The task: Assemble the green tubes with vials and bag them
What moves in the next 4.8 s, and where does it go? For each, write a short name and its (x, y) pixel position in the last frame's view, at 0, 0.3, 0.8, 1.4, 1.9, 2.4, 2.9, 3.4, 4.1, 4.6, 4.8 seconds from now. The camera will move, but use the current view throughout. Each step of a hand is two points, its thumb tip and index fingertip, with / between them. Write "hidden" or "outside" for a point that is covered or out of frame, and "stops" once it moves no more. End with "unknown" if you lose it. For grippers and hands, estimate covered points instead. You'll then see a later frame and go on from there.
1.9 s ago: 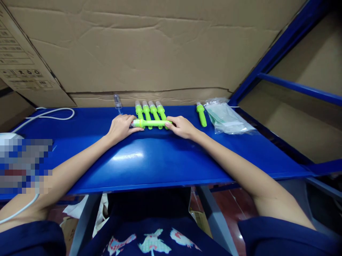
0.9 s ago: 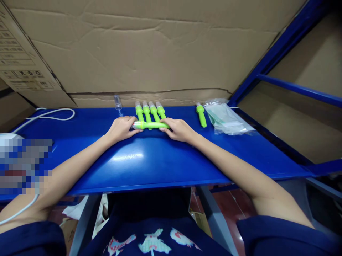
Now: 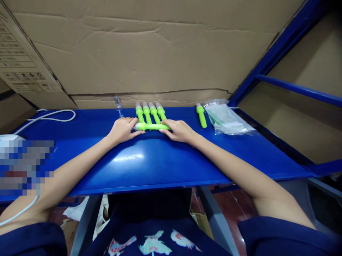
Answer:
green tube with clear cap: (150, 127) (150, 127) (150, 127) (150, 126) (150, 125) (150, 125) (151, 124) (163, 104) (175, 106) (176, 108) (176, 108)
left hand: (144, 132)/(136, 125) (144, 131)/(137, 124) (144, 131)/(139, 123) (139, 128)/(140, 120) (139, 126)/(141, 117) (135, 123)/(140, 118) (135, 123)/(140, 117) (132, 121)/(132, 105) (132, 121)/(132, 107) stops
right hand: (161, 130)/(160, 125) (161, 131)/(160, 125) (160, 131)/(160, 127) (160, 132)/(161, 128) (159, 131)/(160, 127) (159, 131)/(160, 125) (161, 129)/(161, 123) (176, 112)/(178, 109) (186, 112)/(189, 112) stops

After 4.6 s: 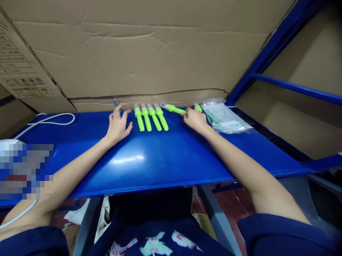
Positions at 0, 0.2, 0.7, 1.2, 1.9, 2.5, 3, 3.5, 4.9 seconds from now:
green tube with clear cap: (174, 109) (174, 109) (174, 110) (172, 112) (168, 114) (168, 116) (167, 117) (165, 118) (164, 118)
left hand: (132, 123)/(132, 110) (131, 123)/(132, 111) (132, 123)/(132, 112) (132, 124)/(132, 112) (133, 125)/(133, 119) (135, 127)/(135, 119) (137, 126)/(136, 119) (139, 128)/(141, 121) (120, 107)/(114, 93)
right hand: (183, 113)/(186, 114) (183, 114)/(186, 114) (183, 114)/(186, 114) (177, 117)/(181, 116) (170, 119)/(174, 121) (171, 120)/(173, 121) (166, 121)/(170, 123) (164, 123)/(168, 125) (190, 113)/(196, 107)

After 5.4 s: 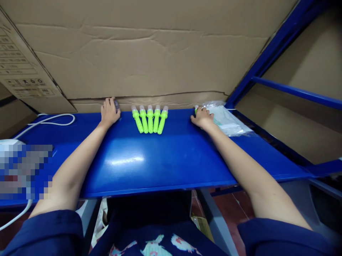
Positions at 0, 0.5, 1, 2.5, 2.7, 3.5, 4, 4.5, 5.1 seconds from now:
green tube: (197, 111) (191, 115) (181, 118) (180, 118) (180, 118) (179, 118) (178, 118) stops
clear vial: (117, 106) (118, 107) (118, 107) (119, 109) (119, 110) (120, 115) (123, 117) (125, 119) (126, 119)
left hand: (119, 110)/(115, 98) (120, 110)/(116, 100) (119, 111)/(116, 101) (118, 114)/(116, 102) (118, 114)/(117, 103) (117, 122)/(119, 108) (120, 123)/(123, 111) (127, 128)/(125, 113) (128, 128)/(126, 113)
right hand: (191, 116)/(198, 109) (187, 116)/(191, 110) (179, 119)/(180, 112) (177, 120)/(178, 113) (177, 120)/(178, 113) (177, 121)/(178, 113) (176, 122)/(177, 113) (178, 122)/(177, 113) (179, 121)/(178, 113)

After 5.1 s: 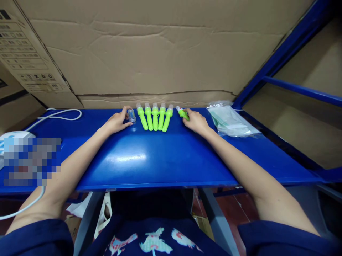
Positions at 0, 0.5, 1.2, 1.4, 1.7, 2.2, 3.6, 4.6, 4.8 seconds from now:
green tube: (183, 114) (173, 112) (160, 123) (160, 123) (159, 122) (160, 122) (161, 119) (157, 126) (158, 128)
clear vial: (131, 116) (133, 111) (143, 118) (143, 122) (144, 122) (143, 121) (142, 122) (139, 126) (142, 129)
left hand: (132, 125)/(131, 110) (139, 119)/(129, 105) (151, 123)/(142, 115) (150, 122)/(144, 120) (151, 126)/(147, 120) (149, 124)/(146, 119) (147, 126)/(143, 120) (140, 117)/(135, 129) (140, 120)/(136, 131)
right hand: (185, 119)/(183, 111) (175, 118)/(171, 107) (162, 129)/(158, 120) (163, 127)/(162, 123) (166, 123)/(163, 120) (166, 126)/(166, 123) (167, 123)/(166, 116) (166, 129)/(167, 124) (165, 133)/(172, 130)

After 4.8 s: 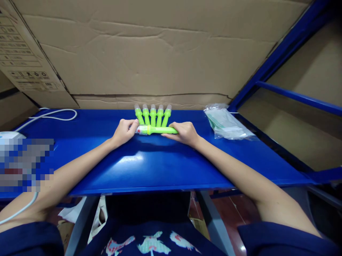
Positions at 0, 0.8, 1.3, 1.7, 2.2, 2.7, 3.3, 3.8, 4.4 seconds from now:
green tube: (157, 130) (155, 132) (155, 127) (155, 131) (156, 127) (149, 119) (129, 118) (127, 121) (133, 122)
clear vial: (139, 130) (139, 131) (138, 125) (140, 130) (134, 124) (136, 104) (129, 103) (126, 107) (131, 109)
left hand: (138, 121)/(133, 133) (138, 128)/(135, 132) (136, 120)/(132, 128) (138, 128)/(134, 130) (139, 118)/(136, 119) (156, 131)/(152, 130) (133, 111)/(128, 122) (129, 117)/(124, 125) (134, 119)/(129, 125)
right hand: (163, 135)/(170, 132) (162, 132)/(175, 139) (159, 133)/(164, 128) (160, 137)/(168, 135) (159, 132)/(167, 133) (156, 131)/(159, 137) (153, 139)/(152, 139) (155, 139)/(155, 141) (156, 139)/(157, 143)

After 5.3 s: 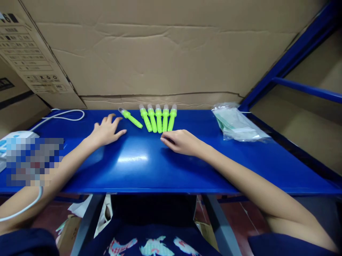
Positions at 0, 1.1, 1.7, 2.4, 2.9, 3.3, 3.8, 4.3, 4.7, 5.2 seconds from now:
green tube with clear cap: (172, 118) (172, 118) (172, 118) (172, 118) (176, 121) (177, 122) (178, 122) (173, 117) (166, 119) (164, 115)
green tube: (132, 119) (131, 124) (141, 121) (131, 110) stops
clear vial: (122, 111) (114, 115) (138, 108) (134, 108) (130, 109) hidden hidden hidden hidden hidden
clear plastic bag with paper insert: (238, 124) (238, 124) (232, 124) (216, 114) (160, 117) (138, 127) (131, 131) (133, 133) (135, 134) (131, 133)
left hand: (125, 130)/(121, 119) (136, 121)/(130, 113) (145, 119)/(143, 108) (147, 122)/(147, 111) (158, 106)/(159, 109) (149, 108)/(146, 113) (151, 124)/(148, 121) (153, 126)/(150, 122) (158, 127)/(153, 126) (156, 126)/(151, 125)
right hand: (162, 139)/(164, 144) (197, 102)/(196, 106) (222, 114)/(233, 111) (209, 114)/(217, 103) (163, 122)/(163, 107) (184, 117)/(177, 112) (183, 122)/(178, 116) (180, 120)/(178, 113) (170, 121)/(170, 111) (177, 111)/(177, 109)

